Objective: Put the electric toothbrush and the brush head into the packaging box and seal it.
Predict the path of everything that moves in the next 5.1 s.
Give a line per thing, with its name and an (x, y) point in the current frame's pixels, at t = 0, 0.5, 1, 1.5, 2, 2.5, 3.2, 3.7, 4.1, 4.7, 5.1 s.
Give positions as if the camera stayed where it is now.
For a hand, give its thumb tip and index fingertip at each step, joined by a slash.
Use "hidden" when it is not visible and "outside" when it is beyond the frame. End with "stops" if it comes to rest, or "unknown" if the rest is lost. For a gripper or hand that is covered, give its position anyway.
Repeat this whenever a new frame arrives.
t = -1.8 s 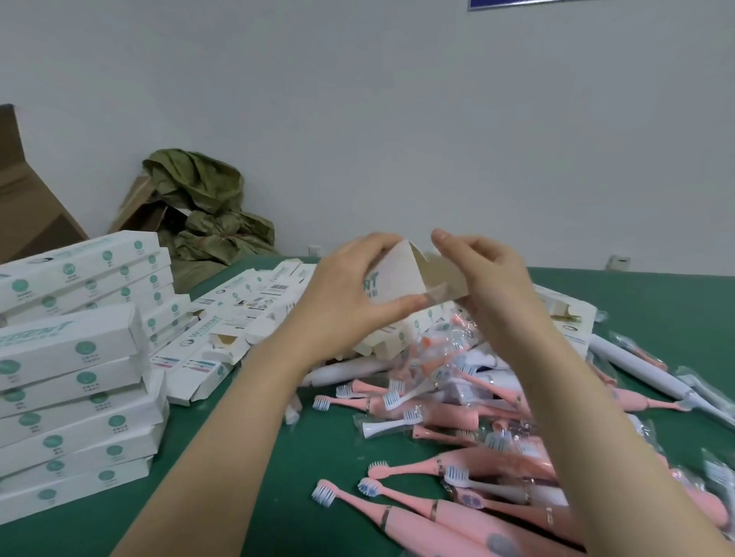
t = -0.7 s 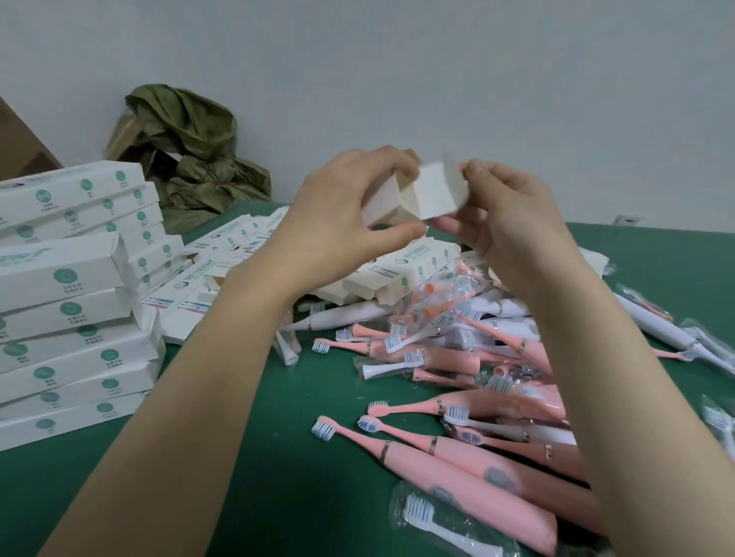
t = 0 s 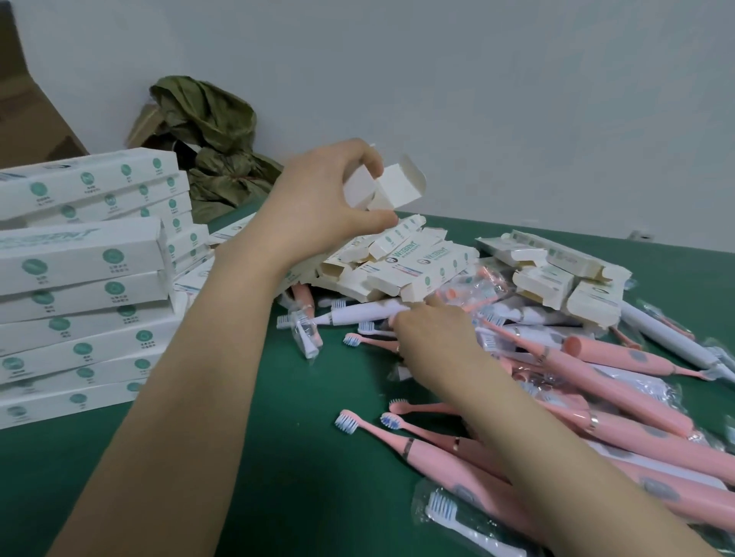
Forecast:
white toothbrush packaging box: (362, 207) (362, 200) (320, 213) (358, 213) (361, 244) (350, 272) (363, 294) (496, 218) (458, 219) (399, 182) (434, 168)
pink electric toothbrush: (396, 347) (410, 338) (462, 239) (515, 192) (433, 172) hidden hidden (347, 324) (365, 340) (359, 390) (359, 390)
left hand: (397, 211)/(380, 172) (399, 212)/(383, 171) (381, 155)/(351, 118) (401, 219)/(391, 169) (427, 221)/(411, 183) (424, 219)/(406, 182) (461, 244)/(444, 192) (340, 340)/(340, 333) (378, 350)/(376, 275) (413, 197)/(401, 134) (477, 188)/(437, 148)
right hand: (402, 337)/(394, 313) (402, 330)/(410, 325) (462, 240)/(448, 231) (507, 196)/(503, 198) (436, 151)/(483, 113) (503, 293)/(479, 286) (375, 268)/(374, 244) (510, 189)/(515, 194) (495, 198)/(485, 207) (454, 172)/(424, 188) (462, 136)/(445, 94)

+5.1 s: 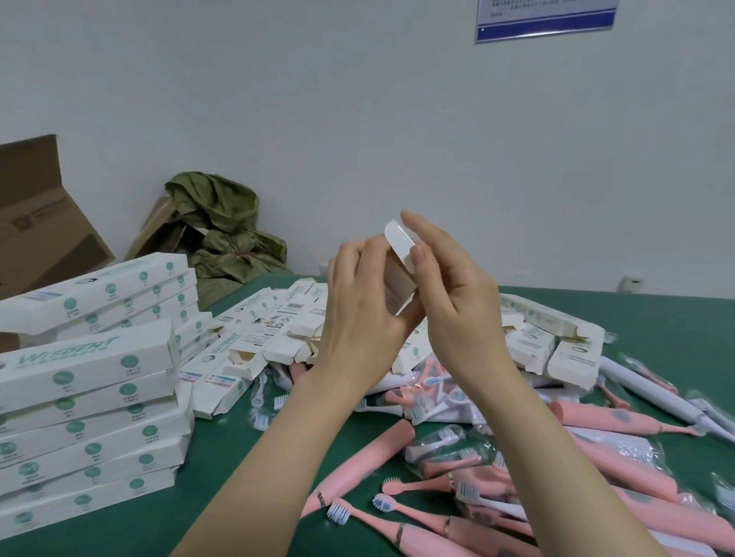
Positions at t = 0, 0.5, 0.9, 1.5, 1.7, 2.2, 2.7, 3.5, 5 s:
white toothbrush packaging box: (397, 270) (390, 267) (376, 272) (383, 264) (388, 277) (371, 308) (377, 300) (334, 301) (299, 379)
pink electric toothbrush: (354, 471) (354, 471) (354, 471) (354, 471) (354, 471) (354, 471) (354, 471) (354, 471) (403, 291)
left hand: (433, 285)/(400, 251) (432, 277)/(395, 239) (401, 277)/(384, 231) (424, 279)/(390, 223) (426, 291)/(396, 241) (352, 315)/(317, 298) (395, 337)/(370, 266) (368, 307)/(353, 271) (364, 342)/(343, 304)
right hand: (414, 248)/(398, 216) (420, 252)/(404, 217) (393, 266)/(382, 230) (406, 267)/(402, 257) (401, 276)/(403, 265) (431, 287)/(419, 320) (374, 295)/(370, 296) (396, 275)/(367, 296) (460, 232)/(459, 219)

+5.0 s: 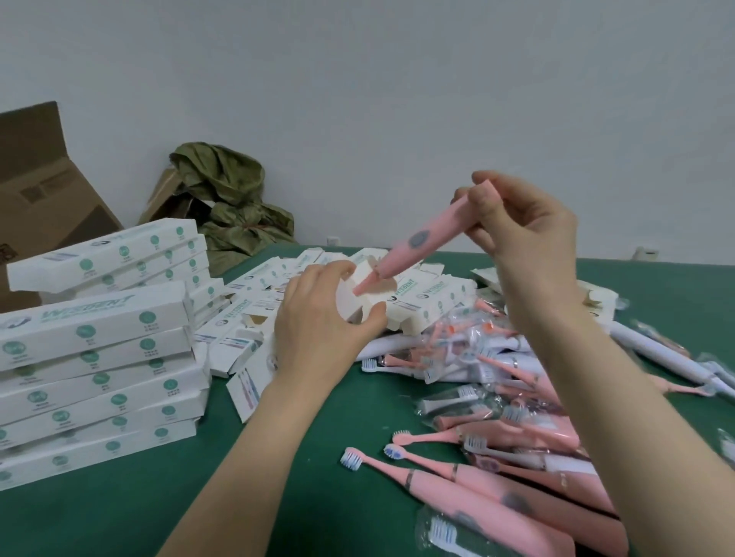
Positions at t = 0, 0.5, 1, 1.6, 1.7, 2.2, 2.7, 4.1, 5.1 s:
white toothbrush packaging box: (310, 339) (312, 322) (308, 324) (320, 337) (321, 337) (317, 336) (318, 337) (320, 344) (325, 332)
pink electric toothbrush: (416, 243) (353, 303) (340, 302) (367, 317) (369, 317) (360, 315) (366, 320) hidden (361, 317)
wrapped pink brush head: hidden hidden hidden (426, 257) (402, 264) (373, 275) hidden hidden hidden
left hand: (374, 303)/(352, 266) (370, 303)/(341, 256) (364, 301)/(328, 252) (387, 322)/(357, 269) (385, 323)/(357, 271) (381, 323)/(350, 267) (384, 322)/(354, 266) (394, 336)/(366, 278) (390, 318)/(350, 260)
right hand: (474, 187)/(473, 174) (374, 253)/(362, 260) (418, 338)/(437, 332) (428, 264)/(441, 234) (398, 275)/(425, 240) (377, 278)/(402, 267) (405, 261)/(390, 272) (390, 303)/(371, 303) (385, 298)/(381, 306)

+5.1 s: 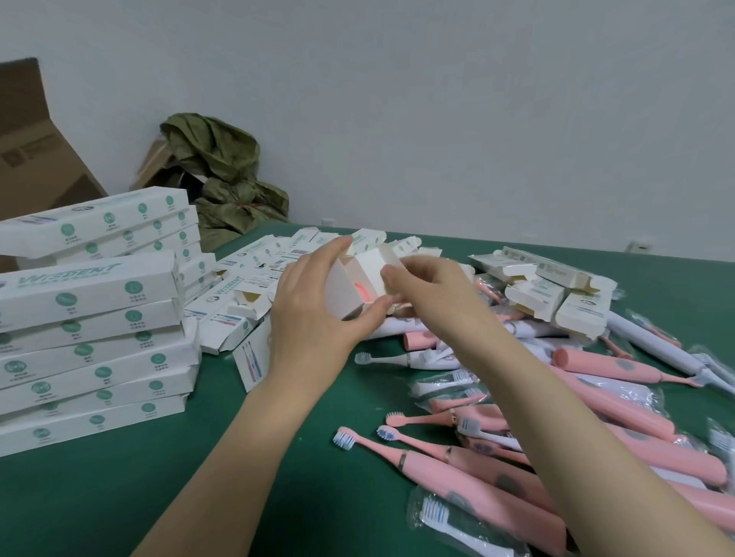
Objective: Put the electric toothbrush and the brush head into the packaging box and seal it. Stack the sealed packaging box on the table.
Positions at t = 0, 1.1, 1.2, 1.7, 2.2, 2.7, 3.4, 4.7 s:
white toothbrush packaging box: (322, 310) (334, 308) (332, 308) (347, 292) (72, 250) (65, 269) (50, 264) (50, 264)
white toothbrush packaging box: hidden (435, 278) (435, 278) (435, 278) (435, 278) (435, 278) (435, 278) (365, 227)
left hand: (391, 296)/(351, 235) (381, 320)/(357, 258) (384, 312)/(359, 255) (393, 303)/(372, 237) (117, 298)/(119, 238) (100, 310)/(119, 228) (418, 314)/(380, 285) (396, 232)/(383, 197)
right hand: (386, 276)/(381, 285) (386, 264)/(373, 233) (378, 269)/(373, 234) (431, 250)/(411, 224) (366, 338)/(358, 331) (367, 349)/(359, 348) (452, 303)/(441, 314) (380, 213)/(370, 170)

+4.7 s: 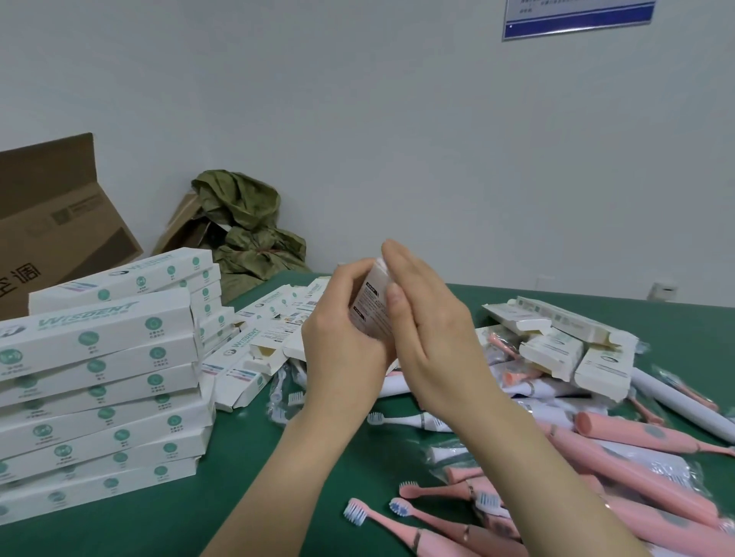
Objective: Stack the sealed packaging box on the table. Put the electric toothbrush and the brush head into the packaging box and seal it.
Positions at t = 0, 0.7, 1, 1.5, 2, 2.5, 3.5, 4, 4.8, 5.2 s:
white toothbrush packaging box: (373, 301) (390, 310) (385, 334) (349, 349) (352, 312) (258, 381) (267, 385) (285, 371) (323, 368) (329, 374)
white electric toothbrush: (393, 386) (393, 386) (393, 386) (393, 386) (393, 386) (393, 386) (393, 386) (403, 406) (515, 253) (423, 293)
pink electric toothbrush: (317, 385) (317, 385) hidden hidden hidden hidden (311, 372) (371, 427) stops
left hand: (404, 302)/(390, 269) (319, 290)/(290, 291) (427, 354)/(385, 288) (410, 326)/(418, 313) (401, 324)/(369, 283) (314, 309)/(296, 282) (310, 311)/(292, 289) (336, 302)/(315, 275) (383, 347)/(377, 304) (391, 347)/(384, 302)
right hand: (387, 286)/(379, 243) (446, 298)/(447, 315) (429, 298)/(444, 306) (422, 288)/(415, 299) (414, 260)/(383, 285) (263, 420)/(257, 394) (313, 407)/(313, 390) (395, 351)/(386, 352) (535, 229)/(531, 244) (431, 266)/(460, 250)

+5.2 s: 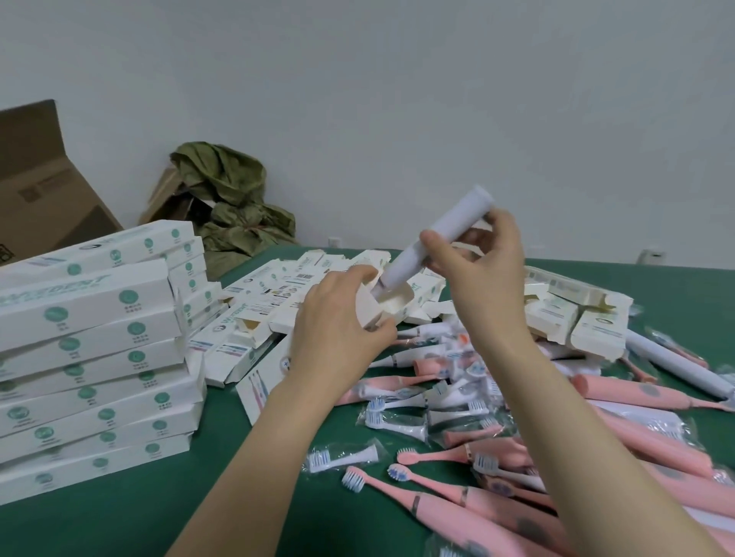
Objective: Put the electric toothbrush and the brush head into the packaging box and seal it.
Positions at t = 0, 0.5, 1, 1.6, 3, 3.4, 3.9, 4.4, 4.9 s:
white toothbrush packaging box: (322, 345) (309, 331) (285, 284) (321, 303) (282, 285) (302, 303) (332, 315) (334, 318) (354, 316)
white electric toothbrush: (419, 253) (361, 273) (290, 299) (321, 321) (285, 309) (297, 317) (317, 321) (337, 325) (357, 329)
wrapped white brush head: (385, 393) (385, 393) (380, 391) (416, 266) hidden hidden hidden hidden hidden
wrapped white brush head: (342, 458) (342, 458) (342, 458) (342, 458) (320, 462) (359, 316) (371, 278) (361, 300) hidden
left hand: (385, 315)/(377, 269) (367, 309)/(350, 261) (321, 281)/(286, 240) (356, 309)/(334, 264) (325, 288)/(269, 245) (342, 308)/(299, 255) (384, 324)/(344, 265) (383, 322)/(348, 263) (400, 342)/(354, 248)
right hand: (426, 228)/(457, 210) (350, 295)/(349, 300) (379, 393)/(383, 389) (393, 239)/(373, 251) (321, 477)/(322, 431) (352, 299)/(353, 293) (378, 282)/(372, 273) (376, 290)/(356, 278) (394, 268)/(392, 291)

